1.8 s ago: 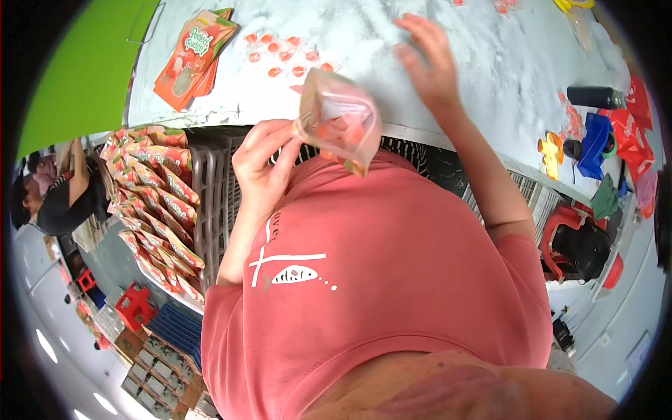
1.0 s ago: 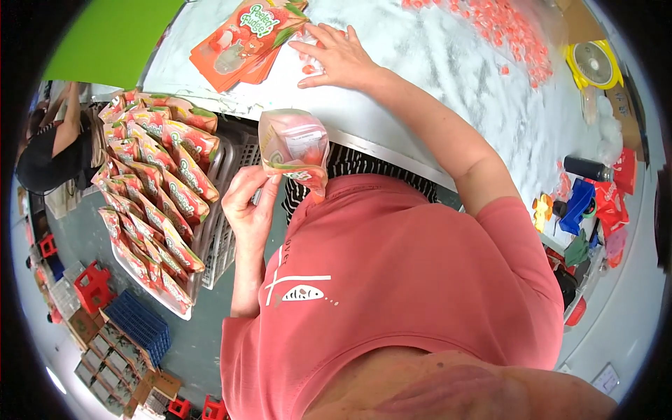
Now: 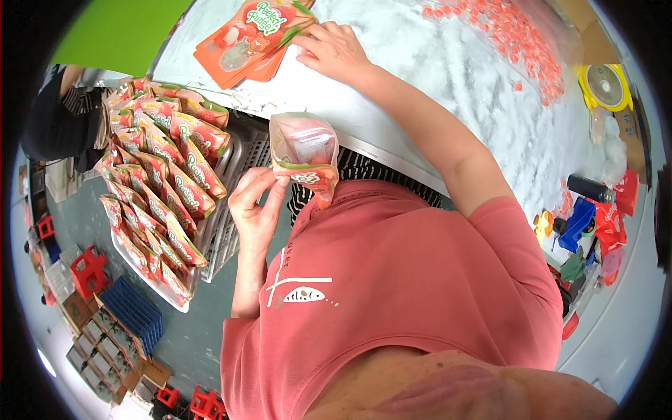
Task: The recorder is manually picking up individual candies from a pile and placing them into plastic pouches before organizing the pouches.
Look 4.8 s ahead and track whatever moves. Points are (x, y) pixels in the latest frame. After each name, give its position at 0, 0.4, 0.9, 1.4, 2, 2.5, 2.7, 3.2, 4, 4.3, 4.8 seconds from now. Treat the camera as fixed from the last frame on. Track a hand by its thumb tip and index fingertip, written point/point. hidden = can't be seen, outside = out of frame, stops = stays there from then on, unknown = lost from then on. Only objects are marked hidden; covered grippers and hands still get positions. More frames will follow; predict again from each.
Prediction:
orange fudge pouch: (304, 157) (310, 152) (323, 143) (364, 114) (389, 106) (400, 95) (409, 98) (424, 110) (405, 128) (399, 127) (395, 127)
handful of wrapped red candies: (313, 48) (344, 59) (358, 56) (409, 78) hidden hidden hidden hidden hidden hidden hidden
left hand: (285, 179)/(284, 171) (286, 172)/(284, 164) (294, 159)/(294, 151) (330, 115)/(331, 103) (358, 101)/(362, 90) (369, 95)/(373, 83) (367, 98)/(372, 86) (350, 89)/(342, 64) (350, 100)/(356, 99) (341, 100)/(349, 100) (332, 109)/(340, 106)
right hand: (302, 58)/(299, 43) (335, 62)/(336, 53) (346, 62)/(347, 51) (380, 83)/(377, 65) (390, 28)/(388, 29) (423, 23)/(409, 23) (446, 70)/(439, 55) (441, 117)/(428, 102) (436, 171)/(436, 157) (440, 160)/(434, 142) (442, 174)/(437, 151)

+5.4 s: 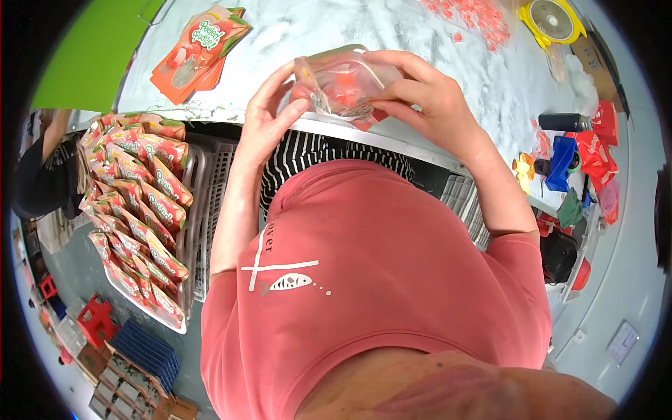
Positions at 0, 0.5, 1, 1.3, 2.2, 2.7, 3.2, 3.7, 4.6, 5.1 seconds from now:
orange fudge pouch: (338, 88) (349, 98) (347, 116) (343, 124) (351, 127) (354, 128) (354, 132) stops
left hand: (301, 98)/(296, 68) (314, 96)/(319, 84) (313, 94)/(321, 85) (327, 100)/(331, 96) (341, 110)/(341, 112) (345, 109)/(347, 113) (348, 116)/(348, 118) (349, 117)/(349, 120) (353, 121)/(355, 124) (337, 122)/(342, 127)
right hand: (383, 101)/(384, 94) (392, 98)/(389, 87) (383, 95)/(378, 72) (370, 103)/(370, 95) (371, 107)/(371, 105) (371, 111)/(370, 108) (364, 120)/(367, 115) (361, 125)/(365, 118) (370, 124)/(367, 123) (382, 128)/(381, 127)

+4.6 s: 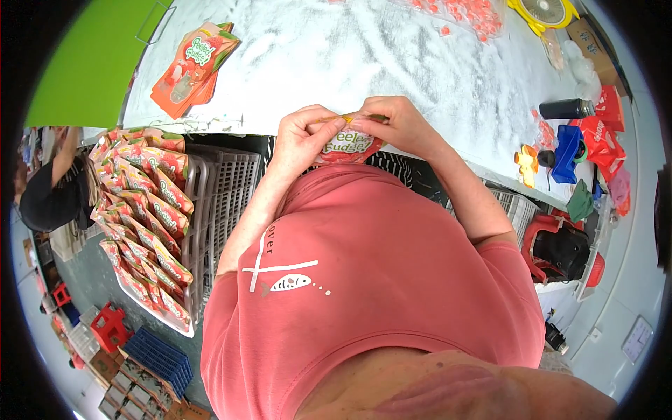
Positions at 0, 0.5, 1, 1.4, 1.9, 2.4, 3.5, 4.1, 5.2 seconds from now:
orange fudge pouch: (349, 139) (345, 137) (299, 152) (206, 211) (121, 303) (136, 275) (120, 263) hidden hidden
orange fudge pouch: (193, 66) (193, 66) (193, 66) (193, 66) (193, 66) (193, 66) (210, 51) (238, 75) (297, 63)
left hand: (341, 123)/(343, 126) (323, 125)/(328, 129) (266, 156)/(270, 151) (173, 235)/(181, 225) (103, 310)/(109, 312) (133, 278)/(132, 281) (128, 276)/(122, 276) (238, 119)/(233, 106) (317, 101)/(311, 109)
right hand: (356, 125)/(355, 124) (368, 128)/(368, 127) (324, 118)/(320, 117) (222, 154)/(228, 161) (245, 153)/(243, 157) (263, 156)/(263, 160) (229, 48)/(243, 22) (298, 66)/(295, 66) (338, 90)/(338, 79)

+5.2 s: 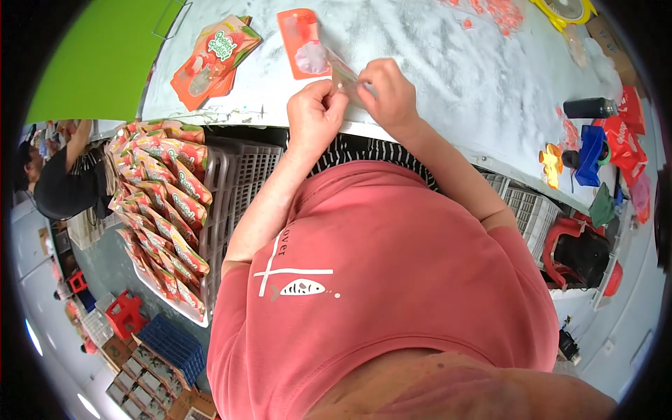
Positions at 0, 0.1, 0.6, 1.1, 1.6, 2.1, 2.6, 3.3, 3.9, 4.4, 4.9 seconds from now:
orange fudge pouch: (318, 55) (323, 50) (340, 61) (367, 65) (374, 84) (379, 140) (337, 108) (292, 116) (299, 126) (301, 127) (299, 133)
pile of wrapped red candies: (496, 10) (496, 10) (496, 10) (496, 10) (496, 10) (496, 10) (496, 10) outside outside outside (423, 16)
left hand: (340, 94)/(333, 101) (344, 94)/(336, 102) (361, 104)/(353, 108) (394, 119)/(384, 121) (409, 140)/(407, 123) (387, 157)/(391, 122) (325, 105)/(325, 106) (286, 108)/(284, 97) (278, 115)/(283, 98) (273, 121)/(278, 108) (274, 119)/(276, 108)
right hand: (361, 83)/(360, 71) (360, 92)/(357, 87) (367, 112)/(361, 117) (380, 82)/(370, 63) (399, 89)/(376, 77) (375, 168)/(369, 149) (474, 38)/(470, 32) outside outside outside outside

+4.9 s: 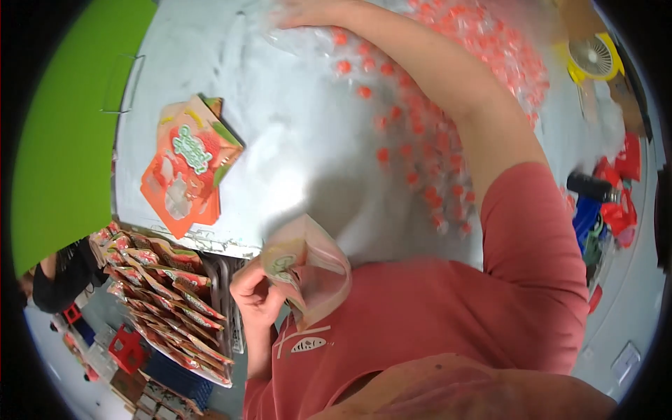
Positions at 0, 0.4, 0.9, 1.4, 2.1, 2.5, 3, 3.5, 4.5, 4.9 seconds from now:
orange fudge pouch: (306, 270) (294, 278) (296, 280) (288, 288) (285, 293) (287, 292) (286, 290) (286, 286) stops
pile of wrapped red candies: (446, 105) (440, 147) (469, 167) (487, 164) (491, 148) stops
small cluster of wrapped red candies: hidden hidden (362, 176) (362, 176) (336, 195) (336, 190) (339, 195) (342, 201) stops
left hand: (282, 279)/(280, 264) (280, 291)/(274, 278) (279, 301)/(279, 291) (274, 304)/(273, 298) (269, 307)/(266, 297) (270, 305)/(267, 297) (270, 303)/(266, 295) (270, 301)/(265, 292) stops
right hand: (286, 17)/(292, 9) (364, 79)/(356, 64) (407, 190)/(398, 167) (354, 155)/(354, 123) (365, 209)/(360, 194) (350, 201)/(345, 176) (352, 202)/(348, 177) (314, 141)/(312, 122) (332, 101)/(326, 79) (306, 149)/(311, 99)

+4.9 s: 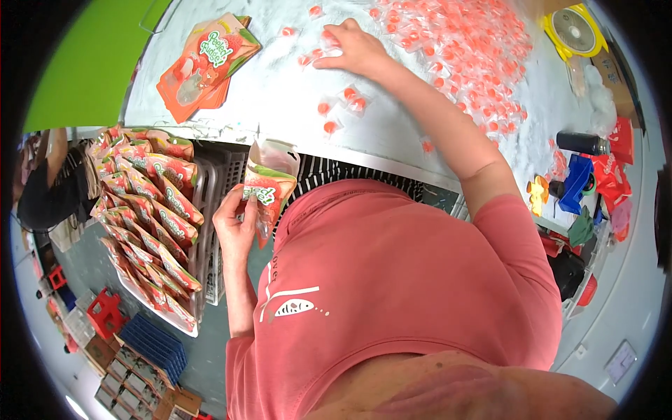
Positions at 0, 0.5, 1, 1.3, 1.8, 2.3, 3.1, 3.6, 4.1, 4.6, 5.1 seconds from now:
small cluster of wrapped red candies: (341, 108) (341, 108) (336, 111) (314, 62) (310, 59) stops
small cluster of wrapped red candies: hidden hidden hidden hidden (405, 50) (394, 80) (389, 107) (388, 101) stops
right hand: (317, 64)/(327, 30) (323, 26)/(318, 8) (322, 122)/(329, 72) (294, 79)/(307, 31) (381, 56)/(384, 36) (388, 84)/(386, 63) (355, 49)/(343, 38) (388, 77)/(378, 68) (418, 110)/(415, 93) (417, 113)/(414, 97) (388, 118)/(387, 79)

